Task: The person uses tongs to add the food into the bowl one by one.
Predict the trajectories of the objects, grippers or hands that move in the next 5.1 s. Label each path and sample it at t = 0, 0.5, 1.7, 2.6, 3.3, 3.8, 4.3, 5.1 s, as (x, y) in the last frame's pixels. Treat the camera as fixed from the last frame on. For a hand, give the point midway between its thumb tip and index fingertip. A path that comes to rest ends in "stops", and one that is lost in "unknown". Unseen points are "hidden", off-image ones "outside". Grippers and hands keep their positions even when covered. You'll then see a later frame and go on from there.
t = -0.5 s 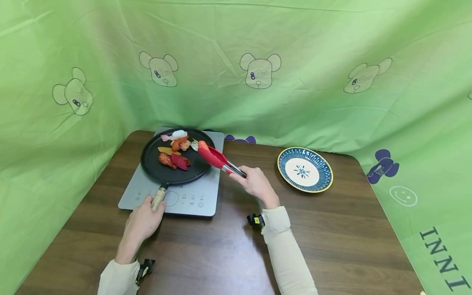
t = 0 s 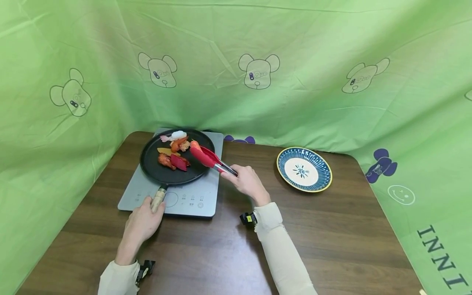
red-tipped metal tongs: (217, 163) (212, 161) (205, 159) (215, 156) (265, 160) (297, 169) (310, 180) (318, 187)
orange-red sausage: (199, 150) (196, 149) (189, 151) (189, 156) stops
right hand: (229, 175) (226, 173) (220, 171) (229, 168) (279, 176) (310, 182) (324, 195) (333, 205)

